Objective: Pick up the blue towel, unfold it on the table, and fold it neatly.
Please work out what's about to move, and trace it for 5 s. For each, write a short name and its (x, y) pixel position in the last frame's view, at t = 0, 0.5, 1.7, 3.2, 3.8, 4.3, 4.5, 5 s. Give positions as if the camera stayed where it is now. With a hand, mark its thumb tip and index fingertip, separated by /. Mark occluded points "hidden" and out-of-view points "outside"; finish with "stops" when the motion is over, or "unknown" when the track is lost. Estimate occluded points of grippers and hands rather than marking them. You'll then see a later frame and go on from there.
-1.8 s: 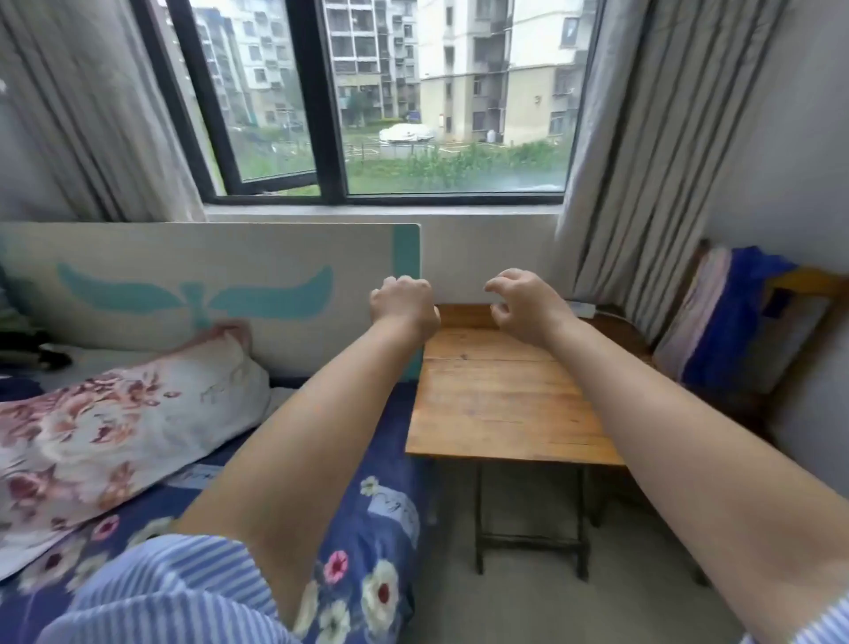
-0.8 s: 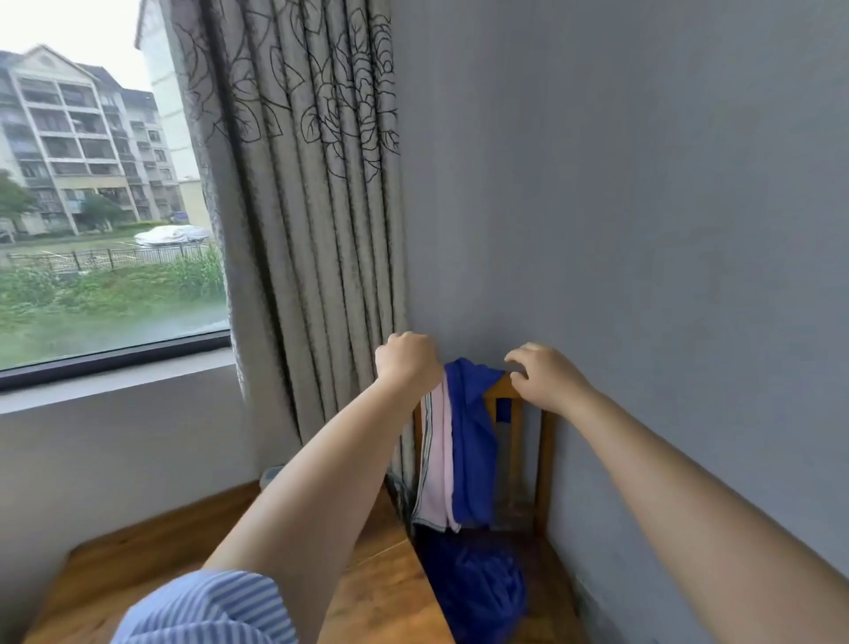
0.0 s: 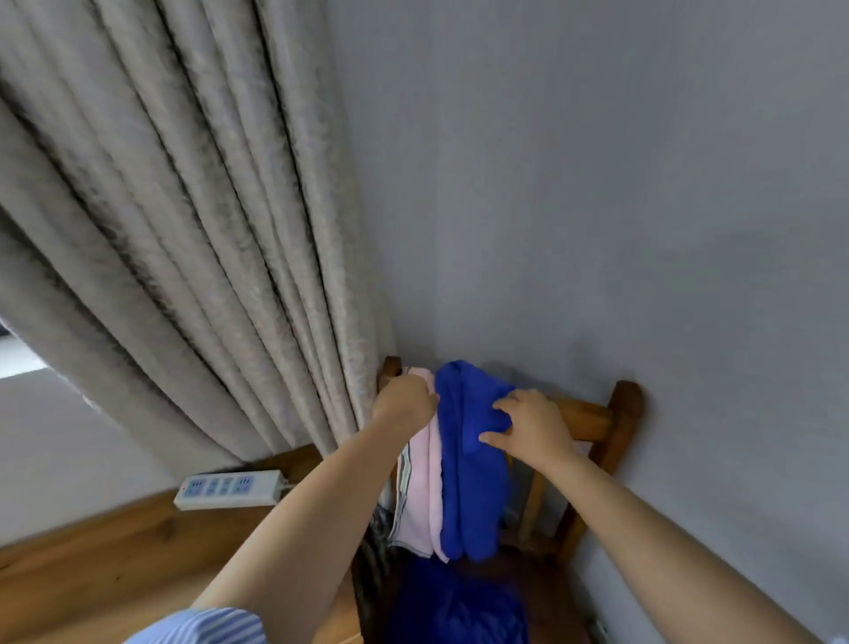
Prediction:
blue towel: (471, 458) (468, 457) outside outside outside outside outside outside
left hand: (429, 387)/(420, 392) (434, 391)/(429, 407) outside outside outside outside outside outside
right hand: (477, 429)/(491, 401) (480, 427)/(486, 417) outside outside outside outside outside outside

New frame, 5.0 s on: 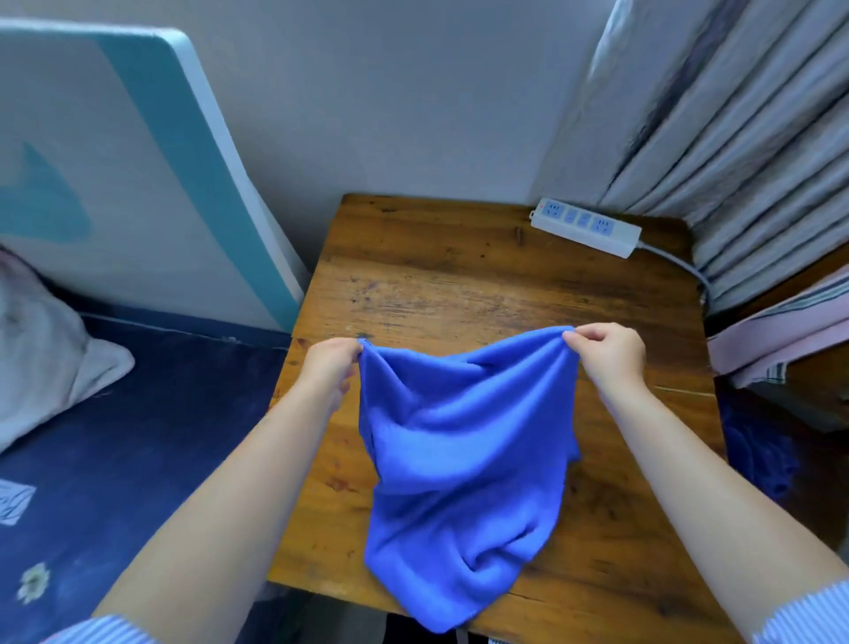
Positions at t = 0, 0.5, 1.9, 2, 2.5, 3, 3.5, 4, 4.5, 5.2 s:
blue towel: (467, 458) (445, 106) (446, 456) (446, 456) (450, 450) (448, 433) (452, 428) (446, 426) (449, 354) (423, 284)
left hand: (356, 350)/(367, 347) (220, 39)/(220, 11) (331, 419)/(335, 432) (338, 396)/(344, 406) (349, 361)/(355, 356) (354, 324)/(357, 324) (368, 317)/(363, 323) (344, 302)/(352, 297) (310, 213)/(320, 222) (183, 154)/(203, 153)
right hand: (565, 330)/(567, 332) outside (563, 451)/(558, 451) (545, 410)/(537, 401) (529, 363)/(521, 352) (536, 329)/(527, 335) (535, 324)/(533, 326) (551, 315)/(557, 311) (621, 236)/(600, 238) (715, 196)/(676, 176)

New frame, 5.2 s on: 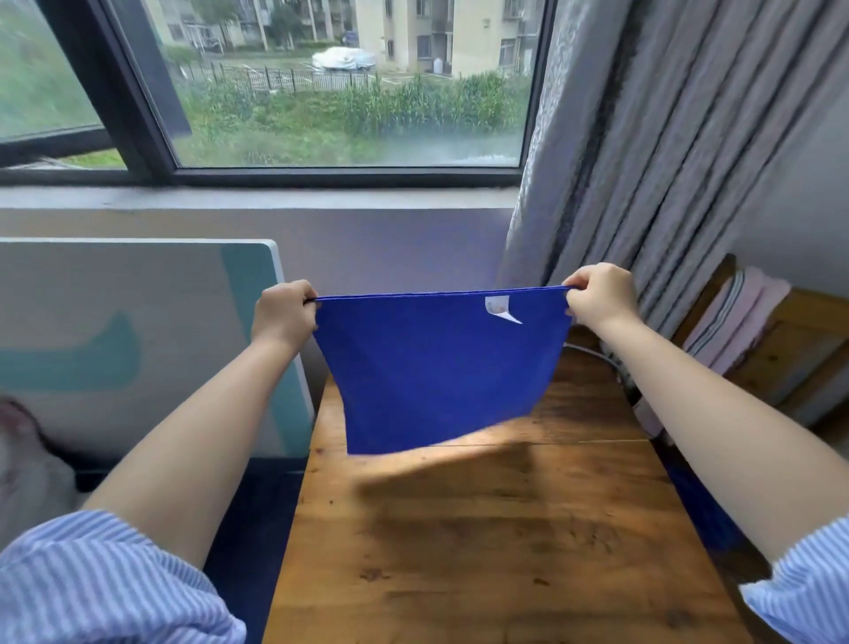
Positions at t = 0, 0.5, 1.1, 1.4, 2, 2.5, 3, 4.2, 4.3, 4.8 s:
blue towel: (440, 365) (439, 394) (441, 418) (447, 480) (449, 494) (449, 494) (449, 494) (453, 520) (454, 526) (453, 539)
left hand: (305, 300)/(310, 300) (311, 312)/(317, 314) (334, 465)/(336, 470) (340, 574)/(346, 574) (369, 527)/(365, 529) (403, 424)/(402, 405) (393, 423)/(387, 408) (353, 445)/(352, 443) (349, 463)/(348, 463) (341, 572)/(341, 568)
right hand: (582, 295)/(563, 289) (560, 311)/(548, 305) (559, 455)/(553, 454) (563, 563)/(555, 560) (528, 514)/(529, 520) (444, 422)/(437, 403) (475, 417)/(477, 400) (534, 426)/(528, 428) (547, 446)/(541, 448) (596, 564)/(581, 555)

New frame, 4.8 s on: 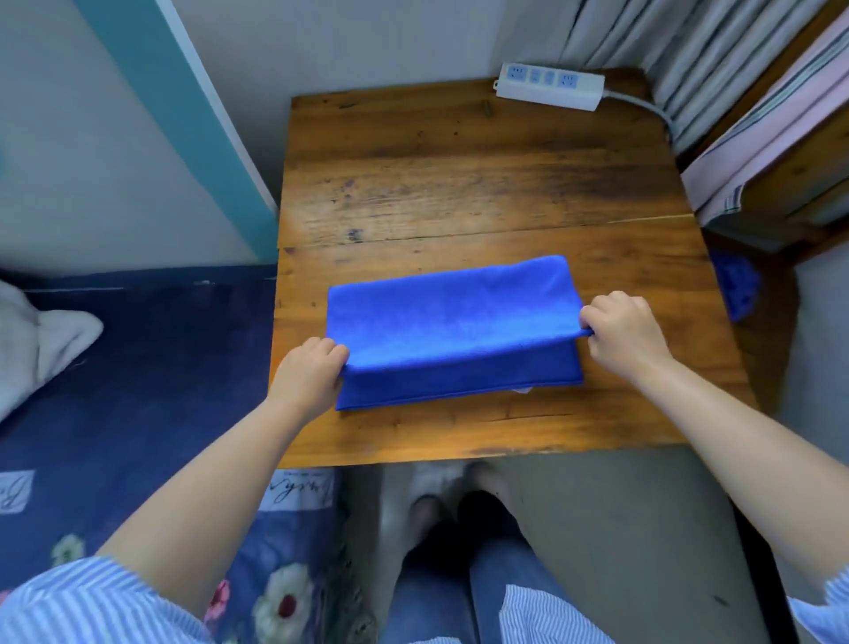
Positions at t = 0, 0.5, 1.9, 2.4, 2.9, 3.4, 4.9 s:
blue towel: (455, 332) (456, 336) (450, 338) (450, 338) (450, 338) (450, 338) (542, 315)
left hand: (331, 370)/(331, 366) (325, 439)/(336, 422) (443, 332)/(426, 300) (423, 315)/(402, 284) (358, 309)/(327, 287) (385, 369)/(358, 339) (600, 225)/(598, 210)
right hand: (618, 347)/(604, 340) (607, 383)/(592, 377) (576, 273)/(587, 248) (485, 316)/(486, 277) (512, 289)/(528, 250) (478, 339)/(481, 307) (648, 293)/(662, 281)

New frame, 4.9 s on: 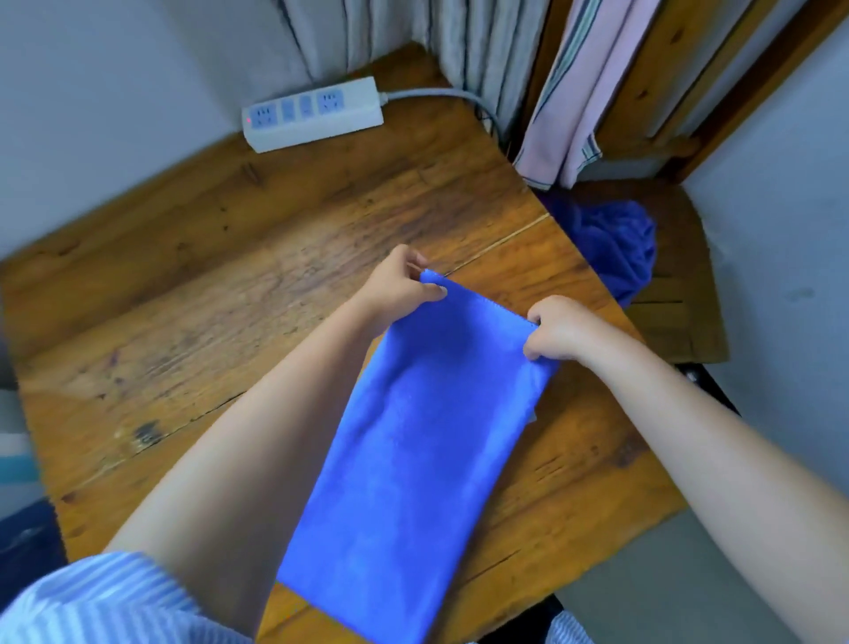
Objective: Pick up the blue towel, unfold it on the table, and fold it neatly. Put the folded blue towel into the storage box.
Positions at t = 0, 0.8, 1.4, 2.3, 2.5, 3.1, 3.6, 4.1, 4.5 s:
blue towel: (418, 451) (398, 501) (395, 523) (407, 499) (404, 515) (404, 515) (396, 515) (413, 508) (370, 560)
left hand: (441, 290)/(429, 274) (331, 380)/(338, 383) (270, 574)/(290, 580) (329, 570)/(338, 545) (348, 504)/(341, 503) (380, 454)/(370, 396) (315, 511)/(286, 467) (318, 543)/(308, 547) (275, 601)/(256, 621)
right hand: (534, 353)/(542, 341) (504, 396)/(498, 381) outside/(468, 630) (449, 636)/(456, 611) (444, 561)/(449, 547) (447, 464)/(468, 407) (412, 441)/(412, 414) (355, 434)/(336, 409) (342, 457)/(301, 429)

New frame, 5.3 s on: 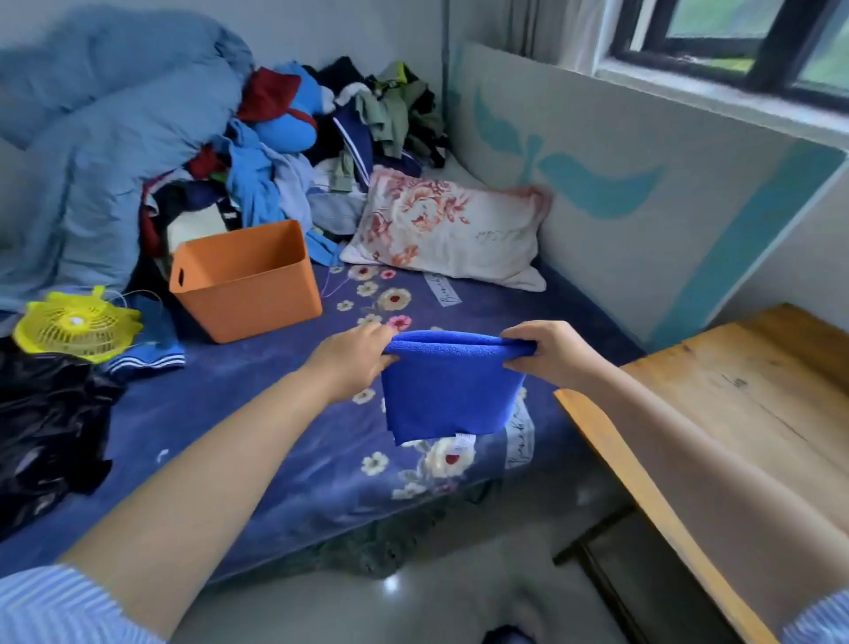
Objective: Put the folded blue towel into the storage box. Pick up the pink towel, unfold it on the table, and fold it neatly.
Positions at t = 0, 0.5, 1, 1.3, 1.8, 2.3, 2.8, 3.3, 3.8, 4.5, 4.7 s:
blue towel: (452, 385) (262, 333) (234, 239) (213, 236) (200, 232) (232, 290) (239, 292) stops
left hand: (396, 348)/(389, 339) (200, 311)/(186, 311) (197, 238)/(194, 236) (179, 228)/(176, 227) (176, 228)/(172, 231) (202, 281)/(200, 290) (219, 287)/(212, 282) (241, 304)/(230, 294) (234, 292)/(229, 286) (181, 165)/(182, 163) (169, 133)/(170, 130)
right hand: (509, 366)/(502, 337) (306, 296)/(292, 280) (272, 230)/(263, 217) (247, 233)/(241, 224) (230, 226)/(224, 218) (248, 273)/(253, 273) (252, 277)/(255, 270) (248, 298)/(253, 286) (248, 287)/(253, 281) (213, 156)/(214, 150) (204, 125)/(207, 117)

